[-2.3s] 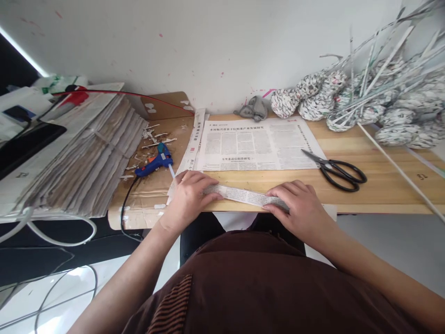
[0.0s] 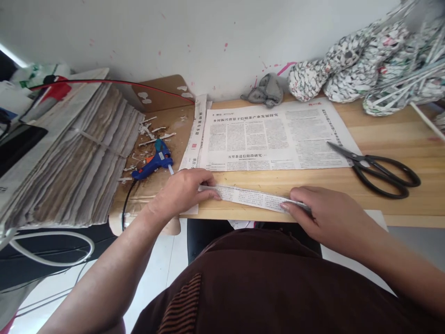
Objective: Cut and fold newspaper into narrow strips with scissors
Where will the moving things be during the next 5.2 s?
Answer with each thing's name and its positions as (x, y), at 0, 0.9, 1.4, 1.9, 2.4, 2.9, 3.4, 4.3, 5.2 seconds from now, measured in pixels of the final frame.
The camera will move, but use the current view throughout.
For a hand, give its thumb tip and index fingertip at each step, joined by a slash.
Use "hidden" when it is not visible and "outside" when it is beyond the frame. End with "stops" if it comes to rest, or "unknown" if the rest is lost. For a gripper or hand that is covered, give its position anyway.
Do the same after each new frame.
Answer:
folded newspaper strip: (264, 200) (262, 200) (261, 199) (262, 199) (261, 198) (267, 199) (269, 201) (265, 195) (257, 192)
left hand: (219, 194)/(211, 188) (210, 190)/(200, 180) (202, 186)/(193, 180) (200, 185)/(190, 177) (201, 187)/(199, 186) (211, 207)/(211, 191) (228, 231)/(218, 191) (226, 232)/(227, 195) (227, 226)/(215, 190)

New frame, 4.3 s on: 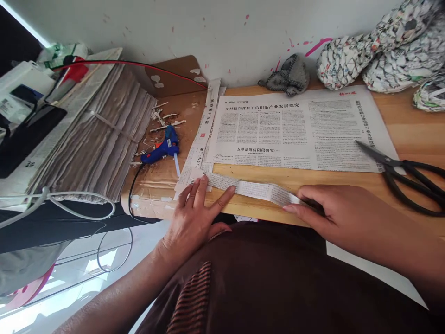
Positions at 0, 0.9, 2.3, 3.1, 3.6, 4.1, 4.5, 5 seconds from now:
folded newspaper strip: (273, 193) (264, 190) (262, 189) (266, 189) (273, 191) (275, 195) stops
left hand: (227, 225)/(232, 188) (229, 219)/(220, 182) (221, 205)/(223, 182) (235, 216)/(216, 173) (237, 220)/(232, 189) (246, 231)/(240, 186) (245, 229)/(238, 186) (244, 224)/(242, 186)
right hand: (285, 203)/(306, 212) (235, 188)/(246, 189) (245, 183)/(253, 187) (246, 183)/(256, 187) (246, 181)/(254, 187) (258, 185)/(268, 191) (263, 188)/(276, 197) (254, 186)/(266, 189)

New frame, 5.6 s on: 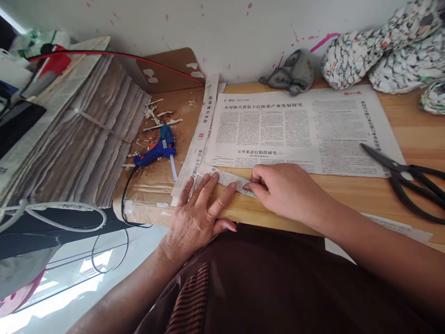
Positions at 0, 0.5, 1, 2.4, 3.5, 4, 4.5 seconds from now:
left hand: (237, 228)/(233, 185) (235, 226)/(234, 188) (235, 227)/(236, 187) (251, 229)/(241, 189) (263, 231)/(256, 192) (253, 227)/(268, 199) (256, 231)/(273, 199)
right hand: (250, 183)/(259, 189) (253, 181)/(258, 188) (246, 189)/(259, 198) (268, 192)/(289, 203) (285, 198)/(298, 206) (299, 212)/(307, 218) (300, 207)/(312, 217)

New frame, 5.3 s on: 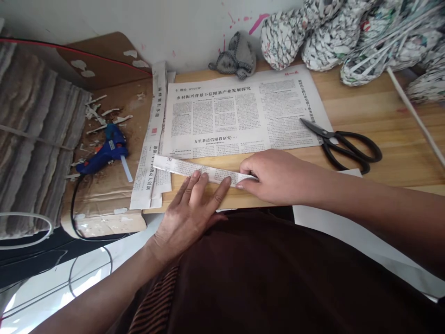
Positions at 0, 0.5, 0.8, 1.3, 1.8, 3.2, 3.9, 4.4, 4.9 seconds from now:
left hand: (221, 213)/(228, 180) (228, 211)/(231, 178) (229, 211)/(233, 180) (229, 209)/(238, 185) (231, 213)/(246, 188) (249, 215)/(263, 189) (256, 219)/(272, 186) (253, 215)/(281, 191) (254, 213)/(278, 189)
right hand: (239, 182)/(253, 188) (265, 182)/(275, 187) (266, 185)/(273, 188) (275, 187)/(280, 190) (273, 184)/(281, 190) (312, 191)/(316, 196) (320, 184)/(329, 192) (313, 181)/(324, 190) (314, 180)/(321, 184)

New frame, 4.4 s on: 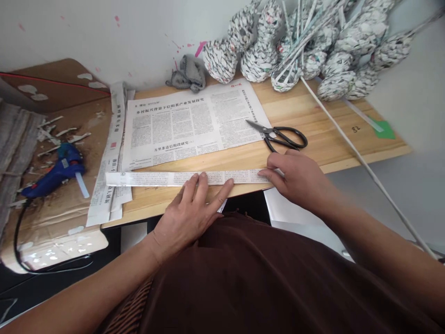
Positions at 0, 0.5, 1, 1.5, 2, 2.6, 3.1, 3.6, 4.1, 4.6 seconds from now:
folded newspaper strip: (199, 178) (199, 179) (199, 179) (199, 179) (195, 179) (194, 180) (192, 179) stops
left hand: (217, 211)/(233, 183) (217, 208)/(231, 182) (231, 209)/(237, 183) (230, 207)/(244, 183) (233, 206)/(244, 182) (231, 204)/(245, 181) (227, 202)/(246, 181) (226, 199)/(246, 181) (228, 192)/(253, 175) (232, 193)/(247, 175)
right hand: (261, 171)/(271, 177) (262, 170)/(269, 172) (270, 172)/(277, 175) (270, 169)/(287, 179) (273, 172)/(286, 178) (274, 164)/(288, 178) (271, 166)/(287, 175) (271, 163)/(281, 172) (269, 161)/(284, 170) (255, 199)/(245, 179)

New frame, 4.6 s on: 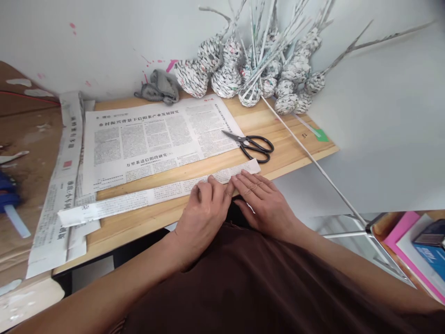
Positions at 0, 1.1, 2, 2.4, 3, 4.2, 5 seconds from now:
folded newspaper strip: (172, 190) (173, 189) (176, 188) (176, 186) (174, 185) (183, 183) (177, 186)
left hand: (218, 199)/(230, 179) (212, 206)/(224, 184) (199, 210)/(207, 186) (198, 207)/(211, 182) (194, 207)/(207, 186) (185, 227)/(173, 192) (133, 238)/(86, 207)
right hand: (240, 201)/(229, 183) (236, 204)/(229, 182) (231, 205)/(214, 185) (229, 200)/(217, 177) (247, 188)/(243, 165) (223, 204)/(218, 178) (222, 204)/(218, 178)

